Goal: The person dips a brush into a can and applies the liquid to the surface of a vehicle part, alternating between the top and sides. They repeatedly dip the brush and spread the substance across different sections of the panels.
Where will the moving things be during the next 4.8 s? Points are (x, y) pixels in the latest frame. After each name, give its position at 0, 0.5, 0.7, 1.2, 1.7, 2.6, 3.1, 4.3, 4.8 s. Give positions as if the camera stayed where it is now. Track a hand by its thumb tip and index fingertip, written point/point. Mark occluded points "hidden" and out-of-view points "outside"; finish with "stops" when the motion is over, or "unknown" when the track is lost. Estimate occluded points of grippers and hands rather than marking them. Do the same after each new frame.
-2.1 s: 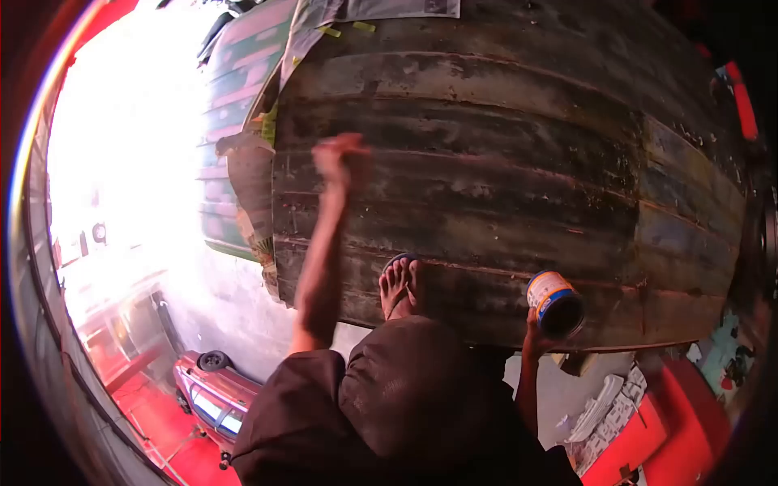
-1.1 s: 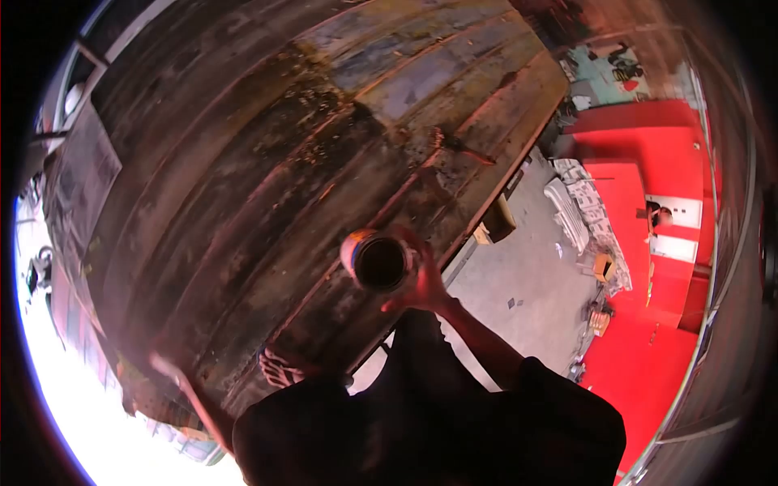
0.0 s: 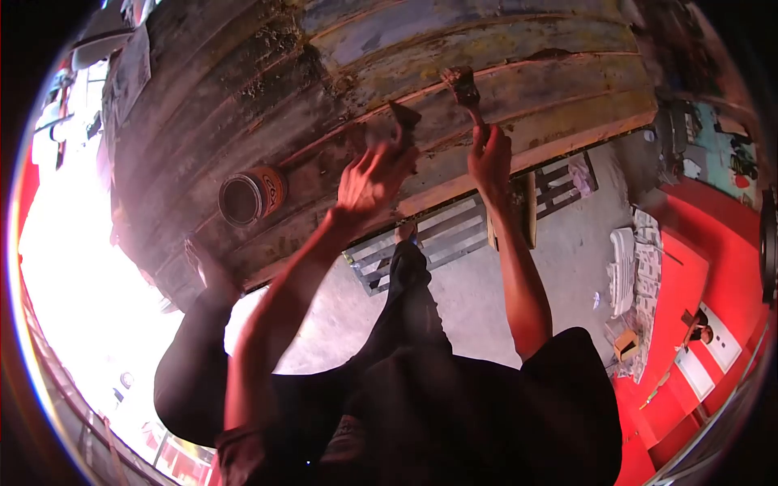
blue and yellow tin can: (250, 198) (250, 198) (250, 198) (250, 198) (250, 198) (250, 198) (269, 202) (360, 252) (362, 243)
paint brush: (467, 97) (434, 109) (367, 138) (221, 276) (242, 301) (252, 270) (234, 273) (345, 268) (357, 252)
scraper with yellow-tipped handle: (402, 125) (373, 155) stops
left hand: (396, 169)/(413, 150) (381, 182)/(361, 170) (378, 178)/(382, 181) (234, 297)/(241, 294) (248, 326)/(245, 325) (278, 286)/(272, 289) (250, 304)/(242, 295) (349, 270)/(345, 265) (357, 256)/(354, 253)
right hand: (475, 128)/(483, 131) (443, 144)/(437, 142) (377, 189)/(373, 177) (390, 283)/(391, 277) (409, 340)/(420, 337) (371, 298)/(365, 294) (267, 244)/(253, 186) (362, 271)/(353, 243) (362, 261)/(356, 236)

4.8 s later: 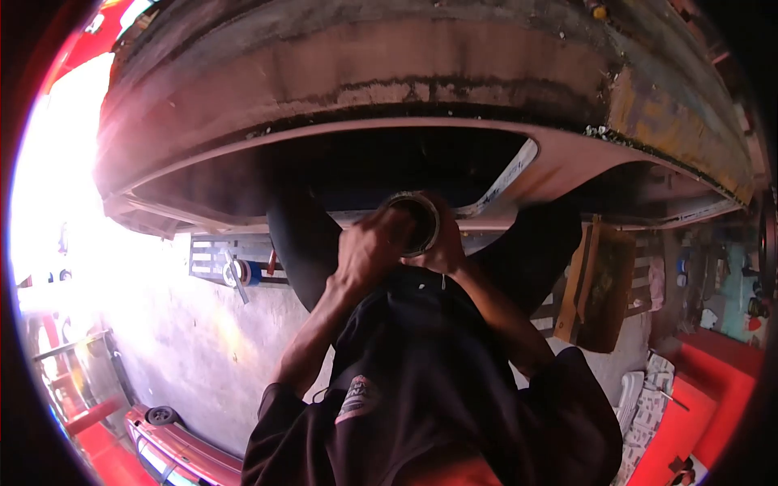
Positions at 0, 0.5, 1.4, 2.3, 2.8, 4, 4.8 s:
blue and yellow tin can: (416, 224) (418, 203) (420, 212) (416, 210) (419, 214) (404, 197) (419, 199)
paint brush: (407, 226) (379, 212) (474, 73) (249, 112) (241, 115) (644, 126) (668, 148)
left hand: (409, 225)/(406, 217) (383, 203)/(377, 199) (433, 88)/(421, 77) (292, 139)/(287, 137) (196, 138)/(200, 142) (649, 171)/(655, 180) (678, 155)/(676, 151)
right hand: (400, 258)/(420, 195) (405, 238)/(435, 179) (412, 244)/(442, 192) (403, 242)/(424, 194) (404, 246)/(425, 199) (409, 241)/(418, 197) (416, 249)/(441, 193)

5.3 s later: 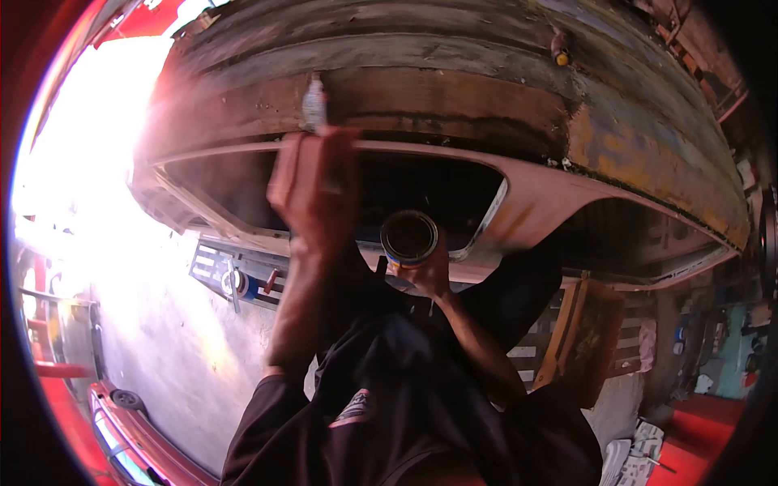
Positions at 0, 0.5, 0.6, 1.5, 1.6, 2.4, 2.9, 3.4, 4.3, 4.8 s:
blue and yellow tin can: (408, 239) (410, 244) (408, 244) (406, 241) (402, 243) (370, 224) (363, 222) (387, 241) (392, 254) (393, 249)
paint brush: (316, 112) (328, 129) (252, 134) (339, 237) (355, 241) (322, 204) (209, 118) (204, 129) (126, 156) (124, 149)
left hand: (342, 134)/(339, 133) (299, 118)/(307, 120) (225, 134)/(231, 133) (328, 234)/(328, 231) (351, 240)/(347, 235) (333, 197)/(327, 195) (160, 128)/(170, 129) (206, 136)/(198, 133) (112, 165)/(113, 166) (108, 156)/(112, 157)
right hand: (391, 265)/(419, 223) (391, 270)/(416, 229) (390, 270)/(415, 230) (390, 265)/(417, 224) (387, 266)/(416, 223) (344, 256)/(380, 200) (345, 256)/(374, 205) (374, 263)/(399, 225) (378, 275)/(402, 241) (380, 268)/(405, 235)

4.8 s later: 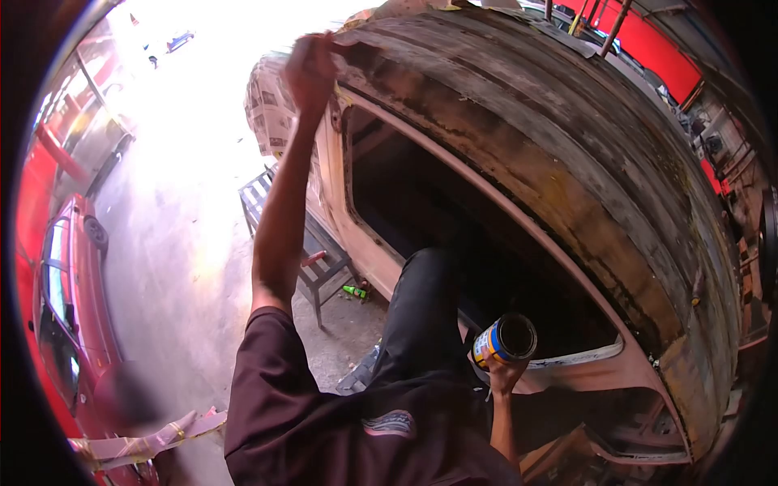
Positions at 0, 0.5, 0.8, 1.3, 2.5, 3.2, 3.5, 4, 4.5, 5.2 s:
blue and yellow tin can: (504, 341) (508, 341) (513, 345) (510, 344) (535, 366) (538, 355) (537, 371) (519, 353) (510, 350) (505, 349)
paint brush: (351, 52) (429, 97) (358, 60) (498, 152) (686, 352) (669, 316) (688, 360) (541, 180) (322, 60) (334, 52)
left hand: (330, 39)/(326, 44) (418, 101)/(412, 101) (329, 54)/(329, 56) (471, 135)/(465, 132) (681, 366)/(683, 366) (673, 314)/(664, 303) (679, 374)/(682, 374) (523, 153)/(513, 152) (296, 50)/(293, 57) (318, 39)/(316, 42)
right hand: (486, 350)/(519, 336) (488, 351)/(521, 336) (492, 353)/(526, 339) (490, 351)/(522, 336) (511, 360)/(545, 348) (516, 360)/(550, 352) (513, 360)/(548, 351) (503, 356)/(538, 347) (496, 353)/(526, 346) (487, 354)/(518, 342)

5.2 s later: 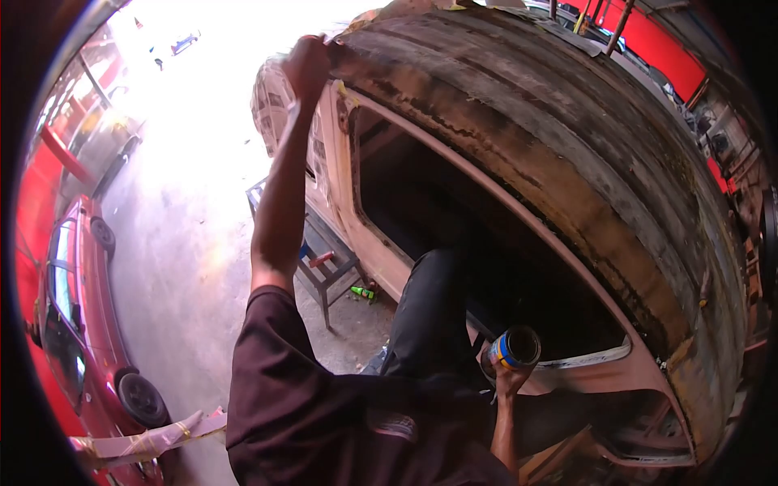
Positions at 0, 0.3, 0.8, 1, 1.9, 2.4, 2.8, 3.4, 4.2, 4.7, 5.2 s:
blue and yellow tin can: (512, 351) (511, 343) (519, 336) (521, 340) (533, 339) (532, 343) (523, 342) (514, 341) stops
paint brush: (339, 53) (438, 106) (521, 321) (532, 332) (572, 341) (598, 214) (632, 263) (374, 78) (329, 45) (331, 60) (550, 191)
left hand: (322, 40)/(320, 43) (410, 104)/(409, 102) (520, 319)/(519, 311) (532, 326)/(531, 318) (581, 331)/(578, 322) (578, 188)/(569, 175) (616, 294)/(629, 286) (340, 64)/(336, 67) (314, 36)/(315, 37) (309, 56)/(312, 55) (535, 221)/(541, 213)
right hand: (494, 357)/(526, 345) (492, 351)/(525, 334) (497, 347)/(533, 330) (501, 350)/(540, 332) (509, 350)/(550, 332) (507, 353)/(546, 336) (498, 348)/(538, 334) (493, 351)/(525, 336) stops

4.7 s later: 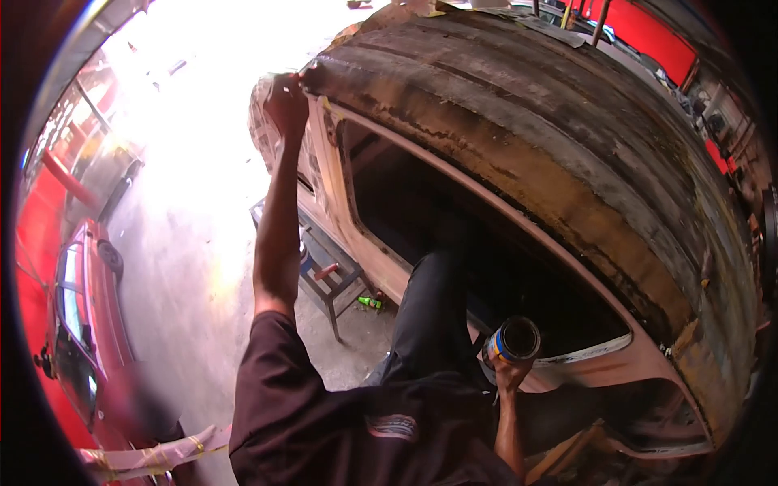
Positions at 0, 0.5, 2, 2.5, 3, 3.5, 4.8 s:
blue and yellow tin can: (512, 343) (511, 342) (538, 348) (556, 365) (538, 350) stops
paint brush: (312, 78) (518, 180) (690, 318) (704, 357) (690, 332) (705, 330) (659, 169)
left hand: (291, 76)/(295, 75) (506, 210)/(511, 202) (683, 320)/(683, 308) (701, 352)/(702, 343) (689, 315)/(688, 304) (709, 317)/(710, 309) (658, 144)/(655, 137)
right hand: (491, 350)/(525, 336) (488, 352)/(520, 335) (516, 354)/(554, 341) (513, 352)/(553, 338) (513, 356)/(552, 341) (513, 353)/(548, 340) (517, 364)/(540, 343)

